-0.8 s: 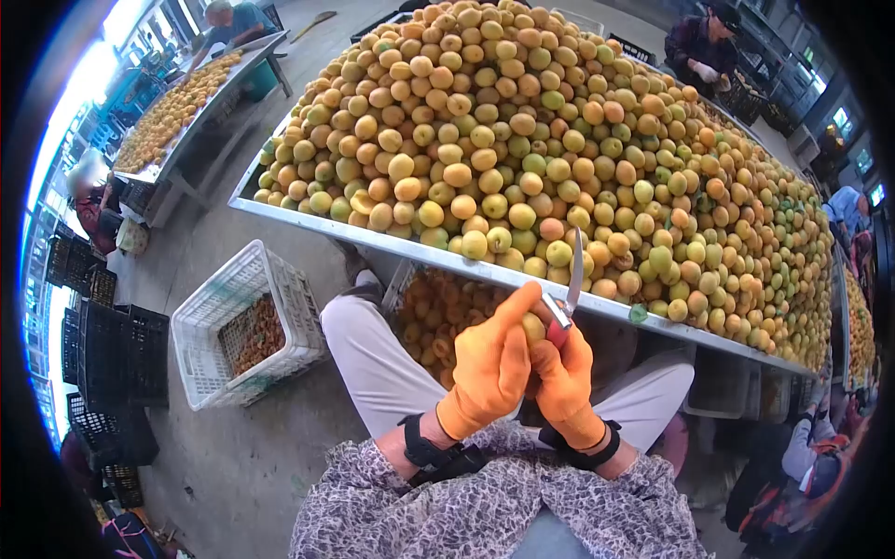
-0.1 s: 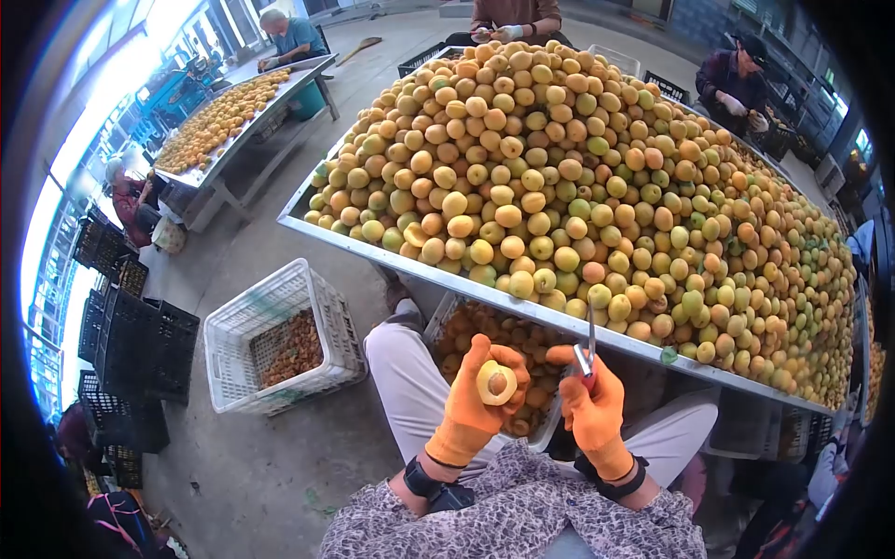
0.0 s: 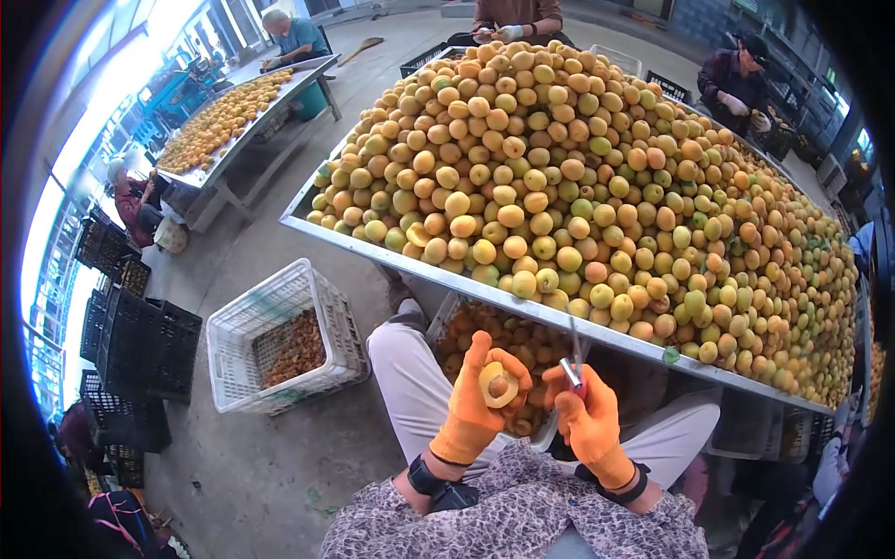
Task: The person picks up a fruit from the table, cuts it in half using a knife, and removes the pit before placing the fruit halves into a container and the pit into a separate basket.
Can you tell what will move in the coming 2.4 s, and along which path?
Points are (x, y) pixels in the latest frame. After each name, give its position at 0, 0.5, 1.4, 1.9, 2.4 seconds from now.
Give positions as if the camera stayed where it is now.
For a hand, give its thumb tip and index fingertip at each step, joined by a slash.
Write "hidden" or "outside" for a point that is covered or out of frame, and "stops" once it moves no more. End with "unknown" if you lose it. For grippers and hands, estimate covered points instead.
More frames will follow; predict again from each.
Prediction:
red-handled knife with curved blade: (578, 366) (546, 384) (564, 407) (571, 438) (554, 421)
yellow apricot: (496, 384) (521, 401) (553, 418) (547, 451) (549, 437)
left hand: (470, 338)/(515, 369) (540, 403)/(515, 347) (557, 405)/(561, 379) (551, 449)/(557, 410) (557, 412)/(571, 415)
right hand: (552, 395)/(549, 376) (519, 422)/(538, 379) (545, 440)/(565, 391) (550, 482)/(560, 416) (546, 463)/(557, 411)

